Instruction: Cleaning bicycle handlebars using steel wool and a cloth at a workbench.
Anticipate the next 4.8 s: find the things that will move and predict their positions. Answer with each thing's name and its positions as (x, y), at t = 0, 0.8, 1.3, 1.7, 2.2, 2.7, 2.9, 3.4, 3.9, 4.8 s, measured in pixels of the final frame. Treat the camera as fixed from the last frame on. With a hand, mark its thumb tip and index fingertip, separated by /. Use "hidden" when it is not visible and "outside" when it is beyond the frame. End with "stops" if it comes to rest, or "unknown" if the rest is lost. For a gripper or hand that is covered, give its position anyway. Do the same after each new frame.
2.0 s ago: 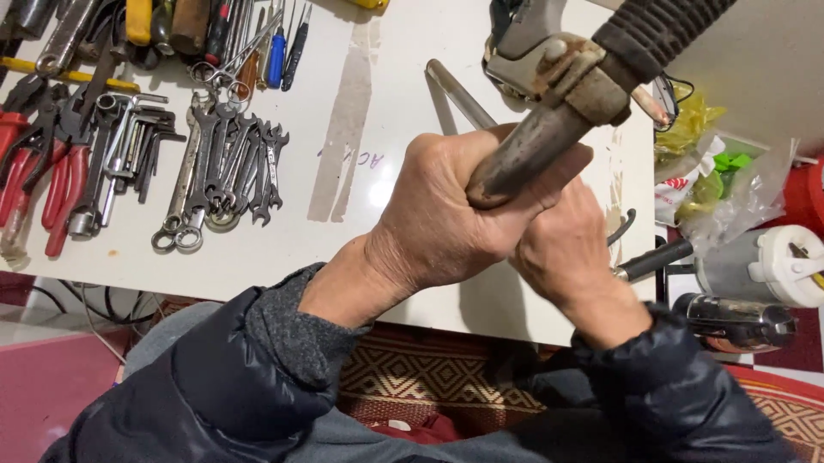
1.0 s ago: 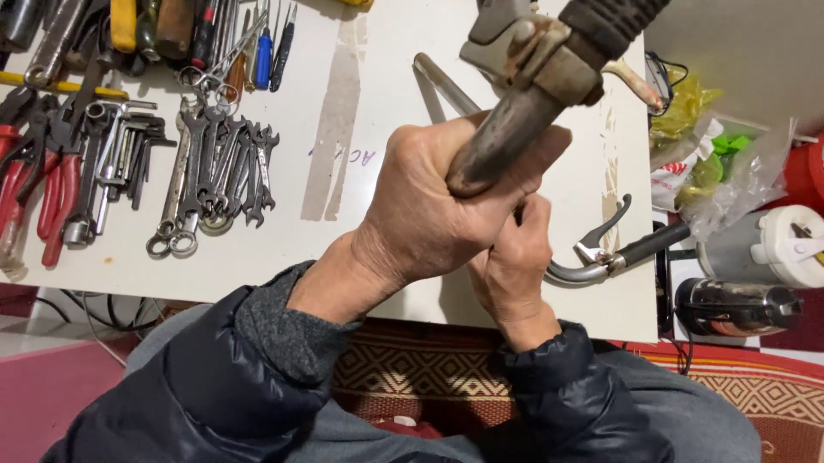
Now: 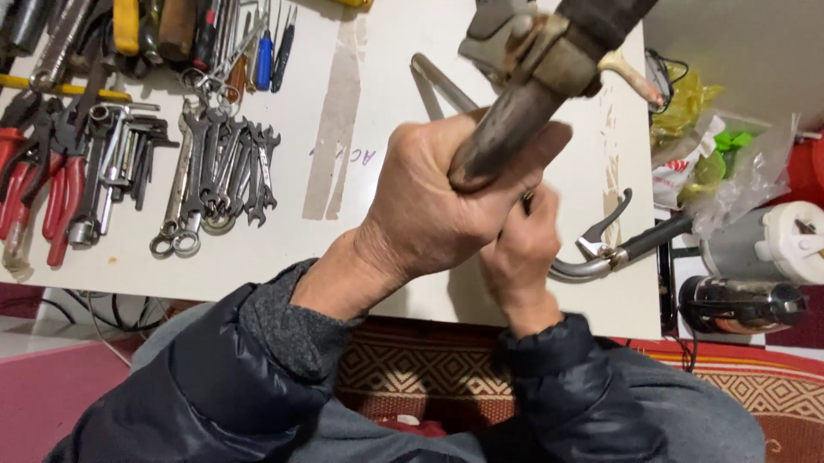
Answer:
dark steel wool wad: (528, 199) (528, 225) (546, 214) (538, 206) (538, 210) (531, 214) (531, 213) (531, 213) hidden hidden
left hand: (556, 155)/(480, 197) (557, 155)/(469, 196) (559, 152)/(473, 195) (562, 153)/(472, 198) (558, 165)/(466, 204) (556, 165)/(474, 207) (560, 163)/(462, 204) (562, 163)/(468, 200) (563, 169)/(495, 209) (559, 169)/(471, 208)
right hand: (484, 203)/(512, 181) (518, 200)/(514, 196) (534, 187)/(529, 171) (521, 184)/(513, 190) (527, 185)/(518, 189) (526, 191)/(521, 192) (513, 176)/(516, 185) (522, 189)/(519, 199) (540, 176)/(538, 147) (544, 176)/(545, 162)

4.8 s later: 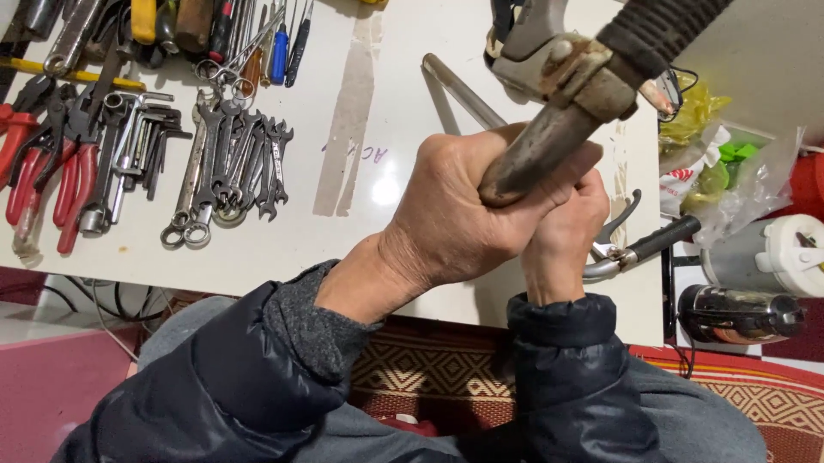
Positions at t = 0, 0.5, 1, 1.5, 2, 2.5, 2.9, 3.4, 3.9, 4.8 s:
dark steel wool wad: hidden hidden hidden (542, 225) (547, 233) (553, 222) (556, 224) (549, 218) (536, 229) (513, 248)
left hand: (584, 176)/(492, 211) (581, 181)/(486, 214) (581, 180)/(481, 213) (581, 176)/(492, 216) (586, 180)/(508, 218) (591, 180)/(489, 213) (593, 177)/(494, 212) (586, 179)/(495, 216) (587, 179)/(502, 221) (589, 175)/(490, 207)
right hand: (555, 182)/(556, 168) (555, 172)/(559, 166) (559, 156)/(562, 158) (570, 146)/(572, 156) (566, 161)/(569, 179) (536, 197)/(537, 212) (543, 203)/(544, 226) (543, 199)/(539, 218) (532, 184)/(532, 203) (516, 179)/(523, 202)

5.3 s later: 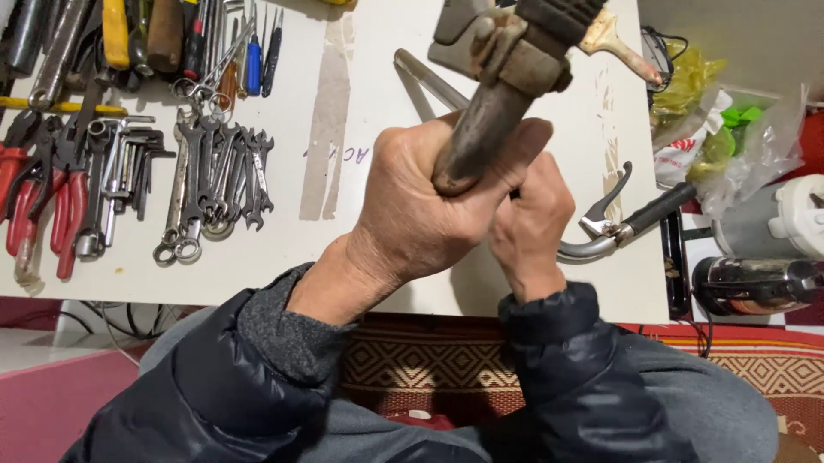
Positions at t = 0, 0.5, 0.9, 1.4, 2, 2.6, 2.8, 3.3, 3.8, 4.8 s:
metal bicycle handlebar with black grips: (480, 136) (479, 137) (476, 143) (473, 153) (462, 151) (463, 153) (463, 152) (469, 150) (467, 151) (460, 154)
dark steel wool wad: (514, 194) hidden hidden hidden (498, 187) (506, 191) (508, 192) (515, 194) hidden hidden
left hand: (539, 146)/(448, 199) (533, 147)/(455, 202) (530, 156)/(457, 211) (526, 163)/(461, 214) (524, 157)/(435, 210) (525, 158)/(460, 211) (526, 160)/(469, 210) (533, 157)/(451, 214) (532, 157)/(448, 216) (520, 161)/(450, 214)
right hand: (492, 164)/(494, 166) (538, 138)/(544, 162) (544, 115)/(546, 138) (531, 157)/(530, 179) (472, 155)/(464, 164) (498, 169)/(502, 179) (487, 159)/(503, 175) (514, 171)/(510, 188) (498, 144)/(497, 155) (486, 112)/(502, 126)

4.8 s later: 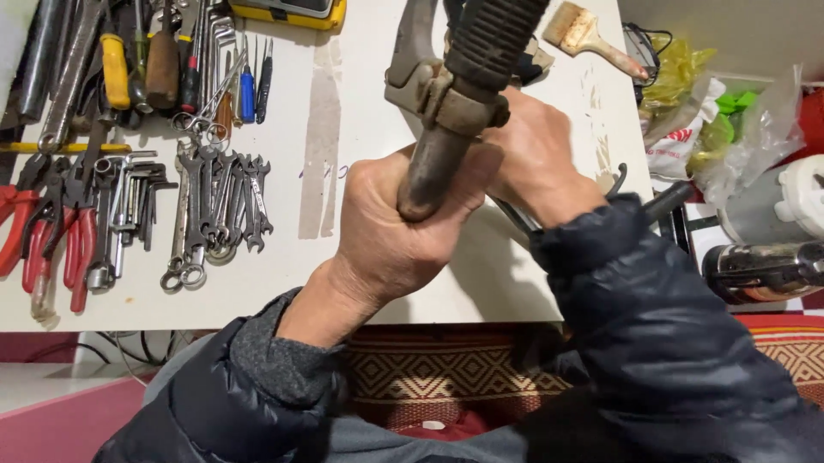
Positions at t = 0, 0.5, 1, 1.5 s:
metal bicycle handlebar with black grips: (434, 170) (465, 124) (483, 96) (483, 119)
left hand: (491, 173)/(431, 226) (515, 151)/(481, 179) (481, 99)/(538, 54) (414, 66)/(454, 56)
right hand: (468, 123)/(485, 135) (510, 238)/(510, 219) (499, 206)/(501, 195) (455, 160)/(461, 154)

